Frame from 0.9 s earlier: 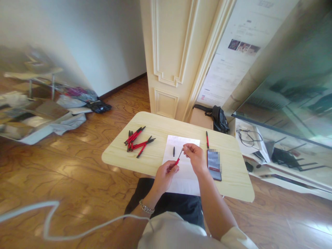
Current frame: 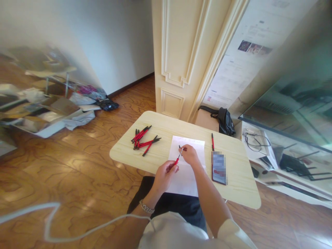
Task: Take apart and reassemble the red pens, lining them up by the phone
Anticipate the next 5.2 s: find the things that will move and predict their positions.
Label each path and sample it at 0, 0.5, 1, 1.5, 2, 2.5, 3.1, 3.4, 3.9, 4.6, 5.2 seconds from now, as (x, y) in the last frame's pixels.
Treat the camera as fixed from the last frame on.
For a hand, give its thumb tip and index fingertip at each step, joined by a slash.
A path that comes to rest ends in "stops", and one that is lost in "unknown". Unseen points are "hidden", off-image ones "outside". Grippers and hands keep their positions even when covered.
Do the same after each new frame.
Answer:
red pen with black ends: (176, 163) (181, 163) (181, 163) (181, 163) (182, 167) (182, 165) (184, 168) (184, 168) (184, 169) (184, 168) (178, 156)
black pen tip section: (180, 147) (195, 143) (194, 143) (186, 154) hidden hidden hidden hidden hidden hidden hidden
left hand: (177, 166)/(178, 164) (183, 167)/(184, 165) (182, 167)/(183, 165) (183, 166)/(184, 165) (183, 167)/(186, 169) (185, 168)/(182, 168) (187, 169)/(186, 170) (187, 171)/(183, 171) (187, 170)/(187, 171) (187, 170)/(185, 170) (182, 159)/(181, 158)
right hand: (179, 149)/(181, 150) (197, 142)/(198, 138) (195, 143)/(195, 139) (189, 150)/(188, 147) (189, 153)/(188, 150) (186, 154)/(190, 160) (189, 154)/(187, 153) (185, 155)/(189, 158) (188, 155)/(185, 155) (187, 155)/(187, 156) (192, 163)/(190, 163)

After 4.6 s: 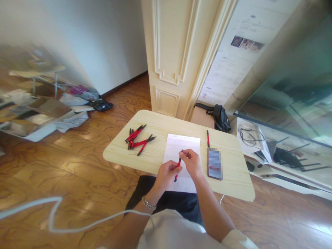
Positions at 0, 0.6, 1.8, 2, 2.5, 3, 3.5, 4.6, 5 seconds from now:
red pen with black ends: (178, 166) (172, 154) (201, 154) (203, 153) (206, 147) (203, 144) (199, 144) (208, 144) (208, 149)
left hand: (182, 168)/(180, 168) (176, 156)/(176, 155) (182, 162)/(182, 157) (180, 157)/(181, 155) (186, 154)/(189, 150) (184, 154)/(186, 147) (184, 155)/(186, 147) (184, 155)/(186, 148) (184, 158)/(185, 153)
right hand: (181, 153)/(182, 154) (186, 160)/(185, 160) (212, 142)/(208, 142) (214, 141)/(210, 142) (219, 141)/(209, 143) (197, 140)/(197, 140) (191, 142)/(191, 143) (205, 139)/(204, 137) (220, 142)/(210, 148)

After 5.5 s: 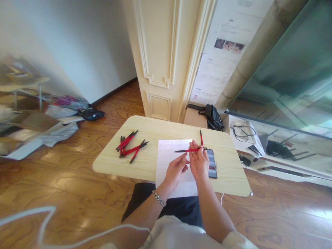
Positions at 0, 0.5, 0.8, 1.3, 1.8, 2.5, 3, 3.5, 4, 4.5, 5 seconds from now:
red pen with black ends: (191, 150) (189, 158) (204, 141) (206, 138) (204, 138) stops
red pen with black ends: (136, 152) (136, 152) (136, 152) (136, 152) (136, 152) (136, 152) (136, 152) (135, 153) (138, 155) (144, 153) (157, 154)
left hand: (186, 159)/(188, 154) (189, 153)/(187, 157) (190, 154)/(189, 152) (183, 160)/(183, 158) (184, 162)/(183, 160) (181, 163)/(180, 161) (147, 157)/(148, 157) (136, 156)/(135, 157) (137, 158)/(137, 164) (144, 153)/(145, 157) (157, 160)/(159, 161)
right hand: (202, 148)/(200, 147) (191, 164)/(189, 160) (204, 143)/(202, 141) (205, 139)/(205, 139) (204, 140)/(205, 142) (203, 140)/(204, 142) (199, 139)/(199, 141) (183, 156)/(183, 157) (181, 158)/(181, 159) (176, 161)/(176, 162) (179, 161)/(178, 162)

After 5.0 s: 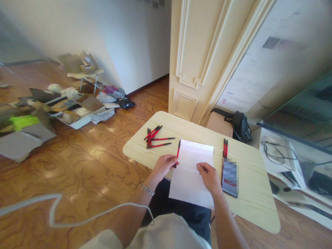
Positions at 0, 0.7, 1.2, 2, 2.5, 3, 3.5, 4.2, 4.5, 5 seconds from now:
red pen with black ends: (178, 153) (193, 165) (193, 164) (193, 165) (193, 166) (194, 167) (194, 172) stops
left hand: (178, 158)/(179, 160) (196, 170)/(193, 172) (194, 169)/(192, 170) (188, 167)/(187, 169) (196, 164)/(197, 167) (196, 165)/(196, 172) (197, 169)/(198, 170) (197, 169)/(198, 171) (199, 171)/(197, 171) (199, 171)/(197, 171)
right hand: (199, 165)/(197, 166) (201, 173)/(200, 167) (200, 173)/(200, 167) (191, 155)/(196, 157) (199, 157)/(193, 156) (200, 154)/(194, 155) (200, 155)/(198, 156) stops

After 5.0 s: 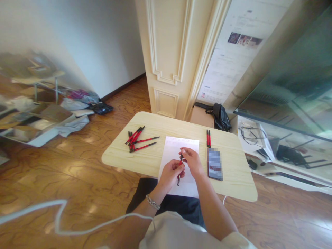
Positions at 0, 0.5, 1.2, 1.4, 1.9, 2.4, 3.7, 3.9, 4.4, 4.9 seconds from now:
red pen with black ends: (180, 169) (179, 168) (179, 171) (178, 172) (172, 179) (163, 179) (170, 180) (170, 180) (174, 181) (176, 182)
black pen tip section: hidden hidden hidden hidden (181, 147) (173, 153) stops
thin pen ink refill: hidden hidden hidden hidden (177, 158) (166, 160) (174, 161) (174, 160) (178, 162) (181, 159)
left hand: (184, 165)/(183, 166) (184, 165)/(183, 166) (183, 165)/(184, 165) (182, 166)/(183, 165) (176, 168)/(179, 165) (167, 167)/(169, 164) (175, 169)/(176, 166) (175, 169)/(177, 166) (179, 169)/(181, 167) (180, 170)/(182, 167)
right hand: (183, 151)/(181, 150) (184, 151)/(180, 150) (181, 153)/(181, 152) (182, 154)/(178, 153) (181, 142)/(181, 142) (173, 150)/(175, 151) (179, 153)/(181, 156) (179, 152)/(180, 155) (180, 161)/(179, 164) (183, 154)/(182, 158)

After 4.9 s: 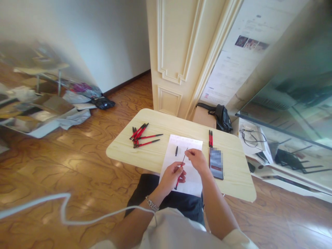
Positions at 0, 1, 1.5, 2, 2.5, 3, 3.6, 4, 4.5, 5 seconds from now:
red pen with black ends: (178, 178) (178, 178) (183, 178) (185, 180) (182, 178) (184, 174) (195, 157) (194, 156) (194, 154) (195, 154)
left hand: (184, 167)/(185, 165) (183, 165)/(184, 169) (187, 165)/(188, 173) (189, 168)/(188, 173) (186, 166)/(185, 171) (186, 163)/(185, 167) (187, 166)/(185, 165) (179, 168)/(179, 166) (178, 170)/(179, 169) (183, 170)/(183, 168)
right hand: (186, 152)/(185, 156) (186, 155)/(184, 160) (187, 164)/(184, 168) (191, 155)/(189, 156) (189, 151)/(188, 152) (192, 157)/(191, 158) (195, 156)/(195, 156) (195, 156)/(194, 158) (198, 156)/(197, 157) (198, 151)/(197, 153)

